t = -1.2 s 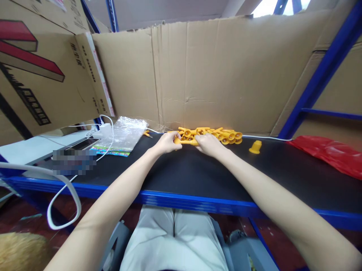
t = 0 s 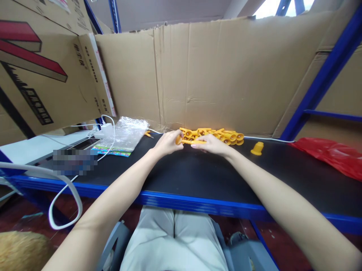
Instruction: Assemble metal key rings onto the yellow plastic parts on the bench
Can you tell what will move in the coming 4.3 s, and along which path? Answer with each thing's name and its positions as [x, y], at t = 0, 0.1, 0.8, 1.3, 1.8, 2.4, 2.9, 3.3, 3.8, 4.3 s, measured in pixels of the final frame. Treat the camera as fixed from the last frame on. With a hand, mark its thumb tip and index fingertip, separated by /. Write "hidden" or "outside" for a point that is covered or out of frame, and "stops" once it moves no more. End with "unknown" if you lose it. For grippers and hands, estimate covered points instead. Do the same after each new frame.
assembled yellow plastic corkscrew: [190, 142] [189, 142] [190, 141] [190, 143] [190, 136] [194, 122] [204, 130] stops
yellow T-handle with metal spiral: [148, 135] [148, 135] [148, 135] [148, 135] [148, 135] [148, 135] [148, 135] [148, 135] [153, 133] [158, 135]
left hand: [180, 145]/[183, 139] [180, 145]/[183, 139] [180, 146]/[181, 139] [181, 145]/[183, 139] [180, 139]/[177, 124] [159, 141]/[158, 137] unknown
right hand: [193, 147]/[197, 150] [192, 145]/[196, 150] [191, 144]/[192, 146] [192, 141]/[192, 148] [199, 133]/[197, 137] [197, 129]/[195, 123] [198, 136]/[199, 128] [200, 137]/[199, 132] [196, 136]/[197, 133] [196, 137]/[198, 130]

